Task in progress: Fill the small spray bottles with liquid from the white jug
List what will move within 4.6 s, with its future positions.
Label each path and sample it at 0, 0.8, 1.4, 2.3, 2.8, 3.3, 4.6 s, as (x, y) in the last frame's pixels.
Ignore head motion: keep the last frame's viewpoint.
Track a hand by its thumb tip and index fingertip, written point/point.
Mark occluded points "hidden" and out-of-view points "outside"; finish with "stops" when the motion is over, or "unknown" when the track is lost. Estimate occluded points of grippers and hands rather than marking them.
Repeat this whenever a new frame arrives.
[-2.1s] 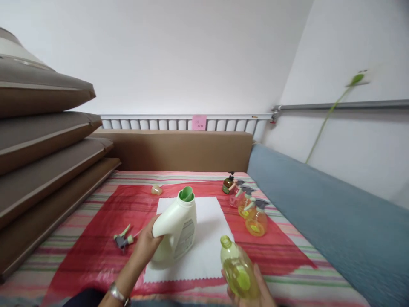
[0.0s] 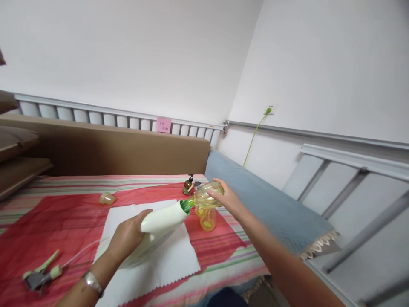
white jug with green spout: (155, 230) (137, 238) (121, 241) (122, 234) stops
smooth yellow spray bottle: (208, 195) (166, 189) (141, 183) (188, 224) (185, 264) (160, 273) (116, 280)
grey and pale green spray head: (41, 277) (41, 277) (41, 277) (41, 277) hidden hidden (60, 250)
left hand: (140, 226)/(152, 212) (123, 237)/(131, 219) (108, 248)/(115, 226) (73, 252)/(78, 241) unknown
right hand: (208, 190)/(212, 178) (164, 201)/(157, 174) (134, 194)/(132, 168) (193, 212)/(188, 208) (192, 249)/(183, 249) (174, 254)/(169, 246) (121, 281)/(144, 246)

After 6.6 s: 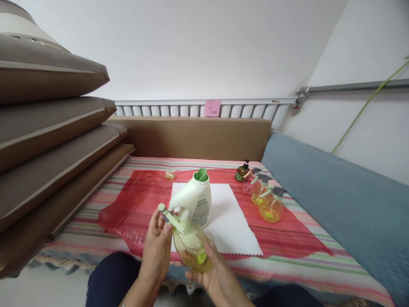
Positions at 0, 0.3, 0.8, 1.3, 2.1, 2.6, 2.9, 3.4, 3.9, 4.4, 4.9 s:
smooth yellow spray bottle: (192, 247) (192, 256) (191, 257) (189, 258) (187, 256) (184, 263) (183, 264) (184, 267) (182, 264) (184, 260) (181, 260)
grey and pale green spray head: (169, 217) (176, 217) (166, 217) (168, 218) (165, 215) (166, 219) (169, 224) (168, 216) (162, 217) (157, 217) (167, 221)
left hand: (171, 220)/(164, 206) (176, 222)/(170, 203) (168, 223)/(161, 206) (168, 223)/(161, 206) (165, 222)/(157, 206) (168, 229)/(162, 205) (168, 232)/(160, 206) (168, 233)/(160, 208) (167, 233)/(157, 209) (164, 232)/(151, 206) (172, 238)/(148, 205)
right hand: (205, 239)/(194, 234) (208, 237)/(176, 260) (210, 241)/(179, 256) (206, 241)/(174, 264) (203, 252)/(178, 254) (201, 246)/(171, 286) (202, 247)/(170, 273) (204, 250)/(173, 289) (204, 251)/(170, 284) (203, 254)/(175, 273) (196, 246)/(169, 263)

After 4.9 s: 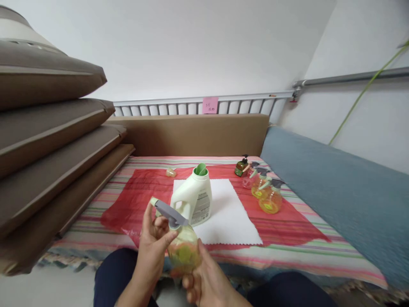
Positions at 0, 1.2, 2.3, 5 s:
smooth yellow spray bottle: (184, 250) (140, 246) (134, 177) (144, 171)
grey and pale green spray head: (169, 213) (149, 212) (139, 161) (138, 158)
left hand: (174, 227)/(150, 200) (149, 224)/(135, 201) (105, 223)/(104, 214) (115, 243)/(112, 244)
right hand: (198, 237)/(173, 253) (157, 222)/(161, 210) (137, 165)/(141, 163) unknown

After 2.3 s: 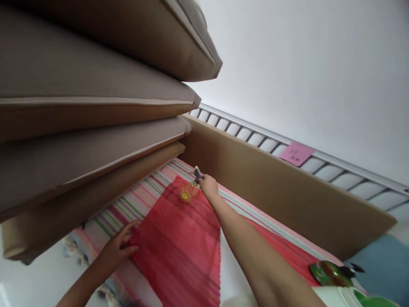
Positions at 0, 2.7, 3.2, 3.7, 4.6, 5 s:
smooth yellow spray bottle: (188, 193) (199, 190) stops
left hand: (138, 244)/(138, 222) (132, 281)/(126, 277) (151, 290)/(148, 290) unknown

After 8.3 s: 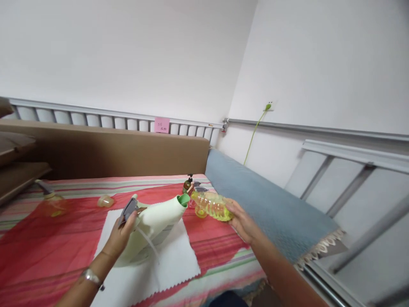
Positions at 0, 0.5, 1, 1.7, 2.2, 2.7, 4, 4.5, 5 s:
white jug with green spout: (152, 229) (157, 228) (157, 226) (156, 229) hidden hidden (86, 240) stops
ribbed yellow spray bottle: (214, 206) (213, 201) (213, 198) (209, 190) (182, 187) (165, 182) (142, 281) (118, 282) (114, 287)
grey and pale green spray head: (130, 211) (135, 210) (136, 209) (136, 211) hidden hidden outside (49, 259) (43, 266)
right hand: (226, 203)/(222, 199) (222, 195)/(221, 193) (219, 192)/(219, 188) (211, 190)/(211, 179) (186, 194)/(179, 175) (168, 184)/(166, 165) (161, 268)/(155, 259) (141, 272)/(140, 256) (133, 281)/(140, 256)

